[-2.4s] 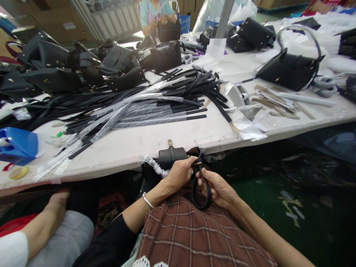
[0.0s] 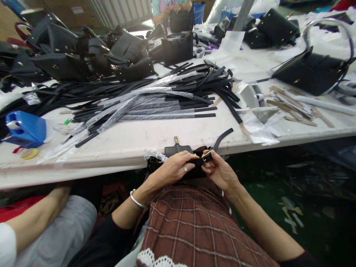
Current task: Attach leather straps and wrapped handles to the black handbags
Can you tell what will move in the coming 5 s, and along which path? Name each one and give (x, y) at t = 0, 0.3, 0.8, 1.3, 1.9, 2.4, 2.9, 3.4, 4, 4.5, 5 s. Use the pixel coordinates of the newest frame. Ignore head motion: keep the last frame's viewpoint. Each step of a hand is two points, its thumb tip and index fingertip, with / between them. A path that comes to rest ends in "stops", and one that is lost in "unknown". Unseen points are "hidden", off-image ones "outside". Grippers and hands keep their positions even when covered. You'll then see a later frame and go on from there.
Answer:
black leather handbag: (181, 163) (182, 166) (183, 164) (178, 157) (177, 158) (175, 160) (176, 159) (175, 159) (186, 164) (185, 165) (185, 163)
black buckled strap with plastic-wrapped handle: (206, 156) (206, 153) (205, 152) (203, 154) (204, 155) (208, 160) (210, 161) (206, 160) (192, 150) (187, 150) (192, 151)
left hand: (192, 166)/(199, 159) (178, 164)/(181, 156) (191, 161)/(188, 160) (198, 161)/(198, 163) (201, 161)/(199, 160) (206, 166)/(203, 165) (206, 171)/(205, 163) (199, 173)/(198, 169) (187, 151)/(187, 159) (181, 155)/(182, 152) (186, 154)/(184, 161)
right hand: (212, 152)/(206, 153) (219, 146)/(217, 147) (216, 144)/(214, 147) (209, 150)/(205, 150) (212, 158)/(214, 163) (212, 165)/(213, 167) (217, 160)/(219, 164) (215, 159)/(215, 162) (204, 158)/(201, 149) (192, 152)/(191, 154) (199, 150)/(200, 150)

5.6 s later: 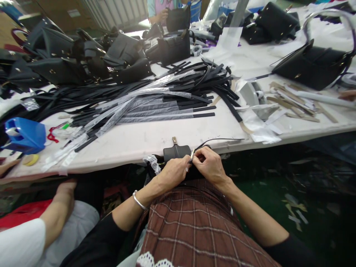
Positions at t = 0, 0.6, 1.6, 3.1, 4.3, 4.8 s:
black leather handbag: (177, 159) (176, 159) (177, 159) (181, 166) (213, 190) (181, 201)
black buckled strap with plastic-wrapped handle: (192, 155) (195, 155) (199, 161) (203, 183) (211, 102) (225, 112)
left hand: (187, 164)/(188, 164) (189, 169)/(190, 164) (196, 165)/(198, 160) (179, 186)/(187, 176) (189, 118)/(178, 87) (183, 157)/(190, 145)
right hand: (196, 156)/(195, 158) (202, 156)/(202, 160) (204, 163)/(204, 167) (215, 177)/(210, 186) (227, 106)/(208, 123) (234, 91)/(225, 91)

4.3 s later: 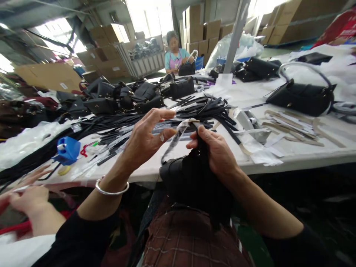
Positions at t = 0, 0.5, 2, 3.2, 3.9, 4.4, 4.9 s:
black leather handbag: (196, 182) (175, 190) (166, 212) (175, 210) (174, 212) (173, 209) (172, 207)
black buckled strap with plastic-wrapped handle: (194, 126) (202, 132) (179, 157) (185, 159) (185, 163) stops
left hand: (179, 134)/(175, 119) (176, 158)/(182, 151) (174, 184)/(170, 182) (175, 180)/(176, 181) (176, 180)/(179, 173) (176, 179)/(178, 172) (174, 177)/(175, 171)
right hand: (201, 128)/(194, 138) (204, 121)/(200, 120) (177, 154)/(177, 151) (180, 180)/(179, 180) stops

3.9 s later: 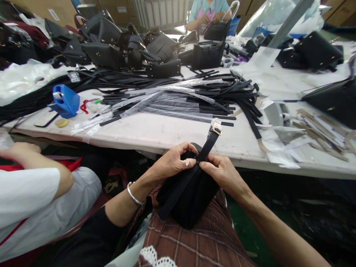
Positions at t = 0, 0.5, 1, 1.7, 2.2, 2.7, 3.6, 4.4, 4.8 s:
black leather handbag: (188, 193) (188, 190) (187, 189) (187, 186) (210, 166) (211, 164) (211, 167) (193, 186) (193, 188)
black buckled strap with plastic-wrapped handle: (207, 147) (207, 147) (206, 145) (213, 133) (218, 130) (219, 131) (214, 131) stops
left hand: (194, 163)/(197, 156) (195, 161)/(197, 154) (193, 159)/(194, 152) (219, 134)/(220, 127) (220, 136)/(218, 129) (226, 136)/(216, 128) (224, 135)/(212, 125) (214, 138)/(214, 132) (215, 139)/(214, 134)
right hand: (201, 163)/(193, 161) (200, 162)/(192, 161) (199, 161)/(192, 161) (224, 137)/(223, 139) (221, 134)/(221, 135) (225, 135)/(223, 135) (220, 135)/(218, 136) (225, 136)/(221, 135) (225, 134)/(223, 137)

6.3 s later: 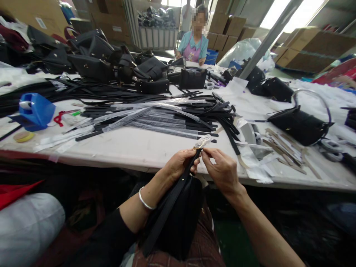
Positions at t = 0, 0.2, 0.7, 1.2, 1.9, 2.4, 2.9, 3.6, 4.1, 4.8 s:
left hand: (198, 152)/(200, 156) (197, 151)/(199, 155) (198, 153)/(200, 157) (200, 156)/(199, 160) (199, 156)/(199, 159) (201, 156)/(199, 159) (197, 157)/(196, 157) (198, 160)/(198, 159) (197, 164)/(198, 163) (190, 163)/(194, 161)
right hand: (204, 154)/(201, 151) (204, 153)/(202, 150) (205, 153)/(203, 154) (205, 154)/(207, 159) (206, 156)/(205, 160) (206, 160)/(204, 166) (207, 157)/(204, 155) (207, 157)/(206, 162) (206, 161)/(205, 167) (206, 157)/(206, 161)

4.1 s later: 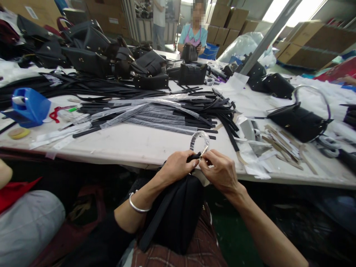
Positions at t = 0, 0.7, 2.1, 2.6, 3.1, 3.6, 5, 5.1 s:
black leather handbag: (175, 211) (178, 213) (182, 212) (181, 214) (179, 207) (178, 208) stops
black buckled strap with plastic-wrapped handle: (197, 156) (200, 154) (198, 157) (196, 156) (193, 156) (193, 156) (182, 159) (180, 157)
left hand: (196, 161)/(197, 160) (190, 159)/(193, 157) (197, 148)/(200, 146) (191, 144)/(198, 143) (194, 143)/(192, 144) (189, 147)/(189, 149) (177, 149)/(178, 152) (174, 148)/(175, 151)
right hand: (205, 158)/(204, 163) (206, 154)/(205, 157) (202, 154)/(197, 150) (198, 152)/(193, 151) (196, 152)/(192, 151) (197, 150)/(193, 149) (184, 163)/(186, 158) (183, 164)/(184, 159)

